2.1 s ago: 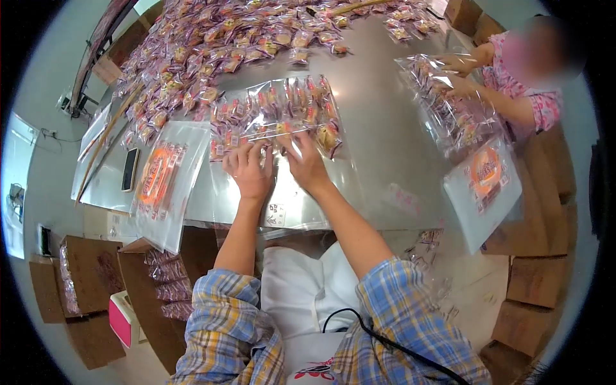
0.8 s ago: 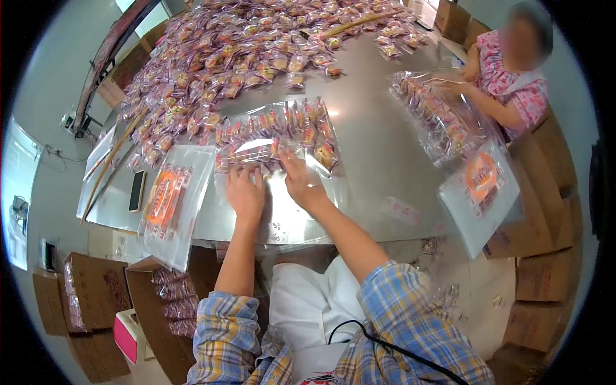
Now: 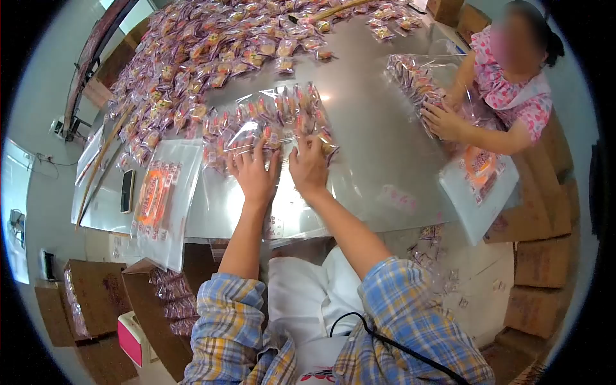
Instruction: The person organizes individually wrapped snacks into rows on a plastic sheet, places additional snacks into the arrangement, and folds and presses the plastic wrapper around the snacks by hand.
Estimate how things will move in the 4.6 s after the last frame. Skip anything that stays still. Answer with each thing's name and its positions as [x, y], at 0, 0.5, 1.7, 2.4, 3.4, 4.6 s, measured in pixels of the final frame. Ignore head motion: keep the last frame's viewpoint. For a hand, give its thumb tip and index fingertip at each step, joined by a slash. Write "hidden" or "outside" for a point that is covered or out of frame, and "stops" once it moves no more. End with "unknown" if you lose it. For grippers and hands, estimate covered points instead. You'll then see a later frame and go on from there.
left hand: [276, 153]/[262, 138] [279, 158]/[272, 139] [281, 157]/[277, 143] [266, 157]/[267, 152] [269, 161]/[265, 158] [259, 150]/[229, 142]
right hand: [292, 152]/[297, 135] [292, 152]/[292, 142] [305, 150]/[306, 132] [295, 144]/[308, 130] stops

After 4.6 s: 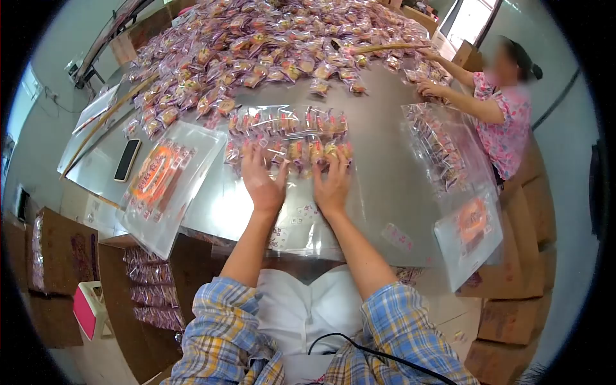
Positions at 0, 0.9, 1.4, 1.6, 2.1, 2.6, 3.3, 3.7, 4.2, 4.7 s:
small purple-edged wrapped snack: [319, 87] [319, 87] [319, 87] [319, 87] [319, 87] [319, 87] [319, 87] [318, 84] [305, 81] [311, 108]
left hand: [285, 161]/[261, 146] [305, 172]/[296, 144] [293, 168]/[296, 142] [290, 168]/[302, 145] [303, 166]/[301, 145] [301, 164]/[301, 147] [300, 166]/[299, 145] [303, 172]/[302, 146] stops
right hand: [316, 164]/[328, 154] [318, 165]/[326, 147] [318, 166]/[326, 148] [318, 166]/[325, 149] [316, 165]/[325, 150] [329, 170]/[322, 156] [338, 96]/[349, 87] [316, 93]/[327, 91] [316, 93]/[306, 73] [317, 112]/[304, 103]

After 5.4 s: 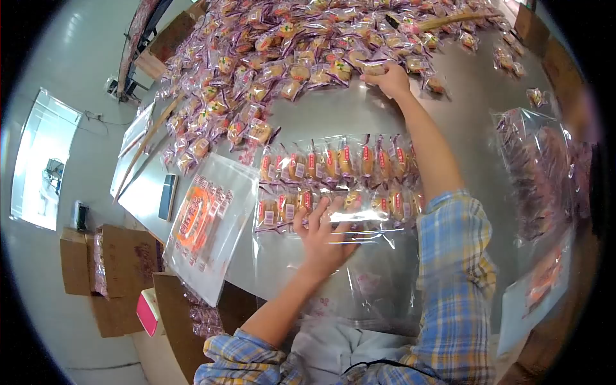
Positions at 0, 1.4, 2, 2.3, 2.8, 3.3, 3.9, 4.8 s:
small purple-edged wrapped snack: [373, 68] [350, 316] [378, 335] [357, 333] [352, 337] [396, 317] [355, 329] [344, 297]
clear plastic bag with rows of snacks: [338, 219] [337, 238] [338, 262] [336, 276] [331, 266] [336, 270] [337, 266] [333, 274]
left hand: [358, 233]/[355, 207] [356, 240]/[349, 216] [332, 259]/[323, 238] [324, 274]/[305, 256] [321, 267]/[318, 253] [316, 263]/[318, 247] [327, 261]/[317, 247] [324, 260]/[309, 247]
right hand: [359, 80]/[379, 72] [338, 326]/[348, 307] [374, 341]/[390, 326] [340, 344]/[364, 321] [334, 343]/[351, 326] [369, 315]/[396, 308] [340, 342]/[350, 316] [348, 305]/[355, 285]

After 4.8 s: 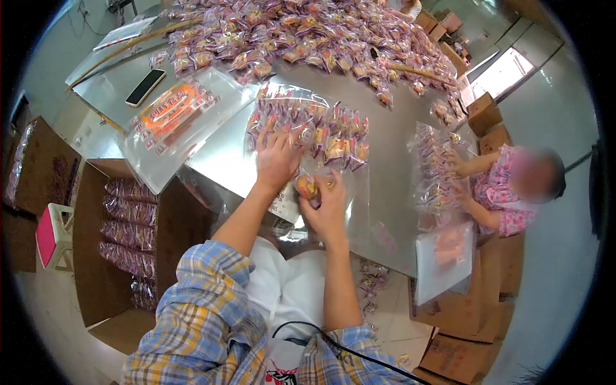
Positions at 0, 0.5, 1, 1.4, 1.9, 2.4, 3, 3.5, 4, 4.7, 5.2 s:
small purple-edged wrapped snack: [307, 187] [329, 166] [323, 149] [329, 144] [325, 152] [321, 160] [342, 167] [334, 165] [334, 163] [336, 158] hidden
clear plastic bag with rows of snacks: [306, 161] [305, 160] [305, 158] [307, 154] [309, 152] [307, 150] [310, 148] [309, 147] stops
left hand: [301, 149]/[300, 130] [301, 152]/[300, 135] [298, 148]/[299, 131] [297, 147]/[298, 130] [307, 143]/[307, 129] [315, 151]/[316, 128] [316, 147]/[322, 131] [319, 148]/[330, 132] [321, 142]/[320, 125] [322, 142]/[325, 120] [312, 147]/[324, 125]
right hand: [307, 197]/[318, 176] [316, 162]/[329, 164] [313, 149]/[333, 130] [320, 146]/[335, 130] [308, 147]/[322, 129] [314, 165]/[329, 141] [333, 168]/[347, 155] [318, 162]/[337, 146] [322, 163]/[336, 156] [328, 166]/[339, 153] [327, 148]/[336, 133]

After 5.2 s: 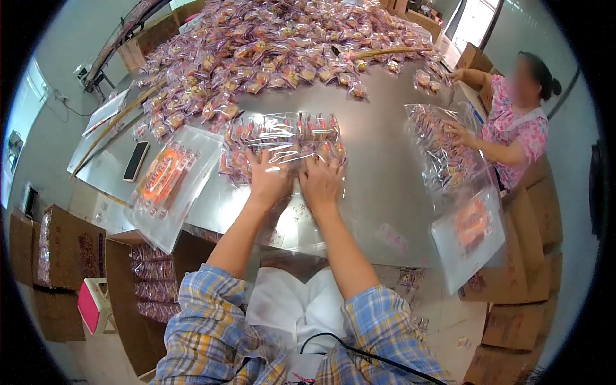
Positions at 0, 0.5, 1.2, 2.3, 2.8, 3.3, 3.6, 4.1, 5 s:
small purple-edged wrapped snack: hidden hidden hidden hidden hidden hidden hidden [280, 197] [298, 194]
left hand: [290, 172]/[293, 148] [297, 171]/[296, 149] [305, 165]/[305, 149] [282, 173]/[276, 146] [259, 170]/[255, 153] [258, 167]/[249, 146] [246, 184]/[232, 160] [247, 195]/[245, 167] [257, 171]/[251, 161]
right hand: [304, 168]/[308, 151] [316, 171]/[312, 147] [318, 173]/[312, 158] [290, 170]/[295, 146] [281, 169]/[282, 148] [282, 164]/[277, 147] [264, 208]/[256, 177] [279, 197]/[283, 185] [290, 207]/[301, 189]

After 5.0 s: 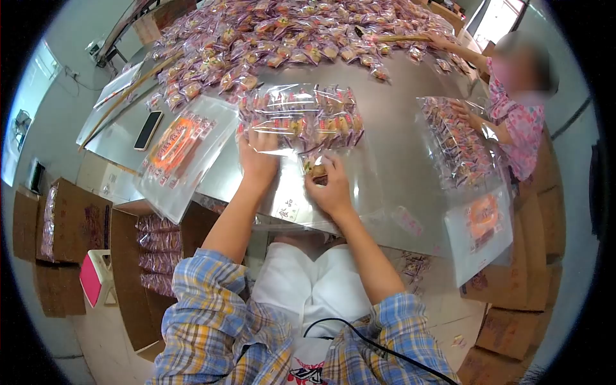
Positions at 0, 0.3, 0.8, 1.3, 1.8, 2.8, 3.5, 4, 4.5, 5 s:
small purple-edged wrapped snack: [316, 168] [313, 169] [315, 150] [314, 146] [322, 135] hidden hidden hidden hidden hidden
clear plastic bag with rows of snacks: [300, 146] [302, 146] [300, 145] [301, 146] [300, 143] [294, 137] [298, 141] [299, 140] [303, 154] [305, 161]
left hand: [275, 142]/[270, 132] [290, 148]/[282, 125] [299, 143]/[293, 120] [294, 135]/[295, 118] [300, 131]/[292, 116] [295, 130]/[286, 114] [291, 139]/[288, 116] [294, 140]/[288, 118] [294, 152]/[291, 133] [317, 173]/[319, 138]
right hand: [306, 181]/[319, 163] [306, 180]/[314, 154] [311, 154]/[318, 135] [308, 160]/[303, 140] [319, 147]/[317, 135] [303, 127]/[298, 111] [303, 136]/[298, 116] [304, 134]/[300, 118] [311, 158]/[306, 126] [325, 150]/[317, 124]

